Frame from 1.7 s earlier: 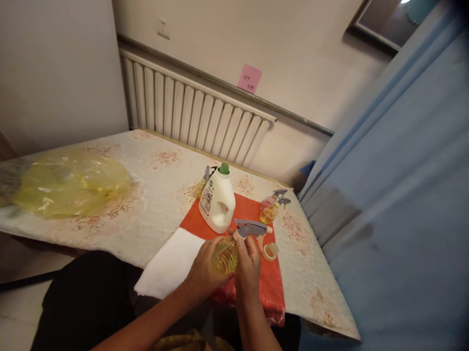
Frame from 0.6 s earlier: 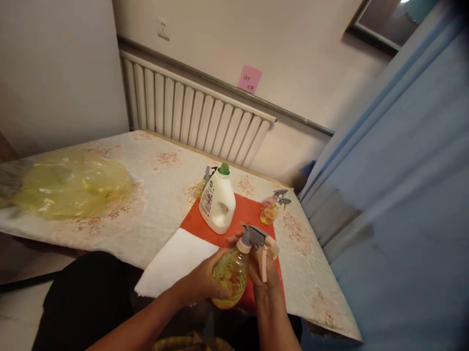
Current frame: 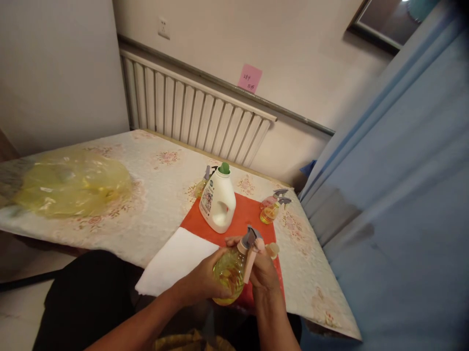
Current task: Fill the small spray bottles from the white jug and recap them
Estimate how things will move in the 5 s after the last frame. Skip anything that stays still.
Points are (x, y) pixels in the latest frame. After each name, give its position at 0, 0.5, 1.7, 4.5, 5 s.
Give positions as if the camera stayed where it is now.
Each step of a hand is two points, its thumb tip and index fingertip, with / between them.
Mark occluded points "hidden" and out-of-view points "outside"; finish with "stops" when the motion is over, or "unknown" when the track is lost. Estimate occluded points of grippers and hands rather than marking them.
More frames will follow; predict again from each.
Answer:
yellow spray bottle with pink trigger: (232, 270) (229, 261) (252, 243) hidden hidden
left hand: (232, 295)/(240, 256) (231, 280)/(235, 241) (210, 244)/(211, 240) unknown
right hand: (244, 246)/(236, 243) (238, 245)/(239, 232) (252, 243)/(257, 234) unknown

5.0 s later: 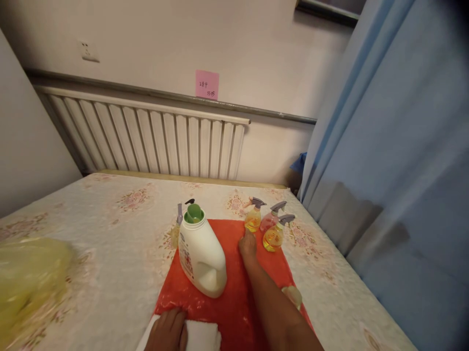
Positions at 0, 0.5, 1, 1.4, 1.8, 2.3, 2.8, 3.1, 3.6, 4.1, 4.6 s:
gray spray head with pale green trigger and tube: (180, 213) (180, 213) (180, 213) (180, 213) (180, 213) (180, 213) (180, 213) (180, 213) (180, 213) (180, 216) (168, 212)
left hand: (182, 325)/(187, 312) (183, 324)/(188, 312) (181, 326)/(186, 319) (181, 328)/(186, 320) (181, 330)/(185, 325) (180, 335)/(184, 331) (178, 338)/(183, 334) (177, 332)/(182, 331) (166, 291)/(169, 284) (182, 231)/(176, 224) (174, 225)/(172, 224)

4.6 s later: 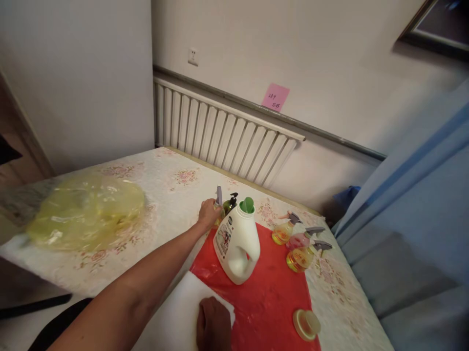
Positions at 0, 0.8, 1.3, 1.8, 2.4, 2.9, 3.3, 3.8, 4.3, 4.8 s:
clear yellow spray bottle: (218, 214) (216, 277) (240, 335) (251, 331) outside outside outside outside outside outside
gray spray head with pale green trigger and tube: (219, 195) (214, 243) (257, 310) (279, 300) (290, 330) (287, 329) (285, 329) (285, 334) (284, 328) (281, 324)
left hand: (220, 207)/(218, 206) (215, 262)/(214, 256) (249, 329)/(249, 321) outside/(246, 303) outside/(251, 321) outside/(257, 340) outside/(259, 349) outside outside outside
right hand: (206, 312)/(200, 316) (219, 315)/(215, 303) (230, 338)/(239, 313) (246, 343)/(261, 309) (275, 338)/(273, 325) (277, 339)/(271, 327) (275, 341)/(270, 329) (274, 346)/(269, 340) (280, 344)/(272, 332) (278, 342)/(271, 329)

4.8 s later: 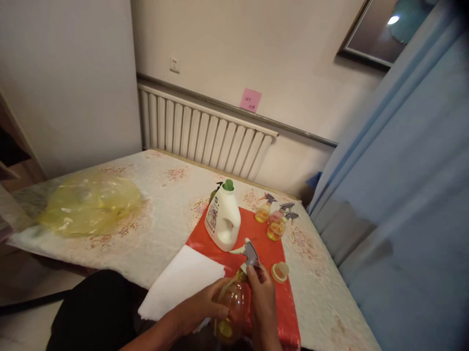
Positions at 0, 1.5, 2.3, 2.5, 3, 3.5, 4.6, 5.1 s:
clear yellow spray bottle: (231, 307) (230, 309) (230, 308) (230, 308) (225, 305) (205, 282) (204, 244) (203, 245)
gray spray head with pale green trigger and tube: (250, 253) (251, 255) (250, 255) (250, 255) (257, 253) (276, 251) (255, 210) (251, 213)
left hand: (228, 319)/(243, 282) (227, 321)/(240, 284) (226, 320)/(239, 285) (226, 320)/(239, 284) (223, 318)/(235, 282) (202, 286)/(213, 260) (199, 250)/(211, 230) (199, 252)/(211, 231)
right hand: (249, 265)/(246, 264) (251, 265)/(247, 264) (248, 266)/(246, 264) (249, 266)/(247, 263) (258, 262)/(254, 261) (275, 251)/(274, 252) (255, 216)/(257, 215) (247, 219)/(251, 215)

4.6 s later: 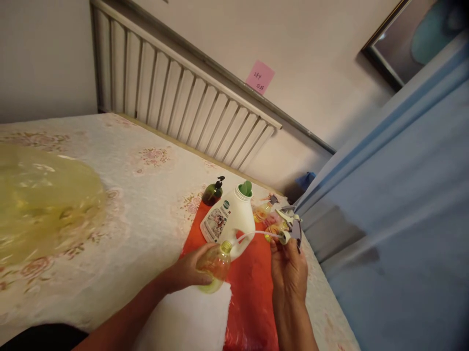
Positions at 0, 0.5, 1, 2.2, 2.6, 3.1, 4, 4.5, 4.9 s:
clear yellow spray bottle: (214, 267) (213, 269) (213, 270) (208, 259) (207, 257) (195, 243) (176, 222) (196, 239) (202, 244)
gray spray head with pale green trigger and tube: (292, 229) (287, 232) (296, 234) (250, 270) (248, 276) stops
white jug with green spout: (229, 220) (229, 220) (229, 220) (229, 220) (229, 220) (230, 222) (231, 199) (255, 218) (271, 257)
left hand: (210, 281)/(219, 244) (210, 283)/(218, 246) (209, 284)/(219, 247) (205, 269)/(213, 239) (204, 268)/(212, 237) (197, 250)/(200, 225) (182, 227)/(172, 209) (198, 249)/(196, 223) (202, 258)/(203, 229)
right hand: (290, 236)/(288, 233) (280, 240)/(280, 232) (279, 244)/(279, 236) (251, 280)/(252, 277) (255, 259)/(257, 253) (237, 233)/(238, 234) (241, 201)/(245, 207) (269, 214)/(275, 221) (282, 245)/(288, 246)

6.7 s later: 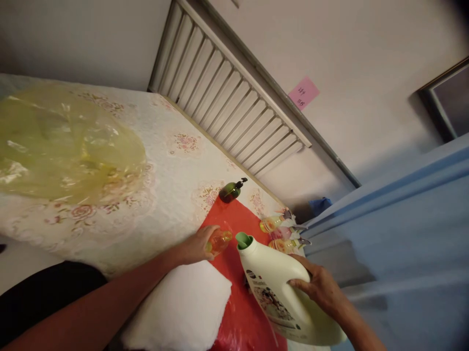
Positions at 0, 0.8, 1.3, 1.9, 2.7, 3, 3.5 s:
white jug with green spout: (284, 292) (284, 287) (286, 285) (287, 282) stops
right hand: (288, 277)/(284, 257) (286, 271)/(280, 251) (288, 267)/(281, 249) (289, 265)/(282, 247) stops

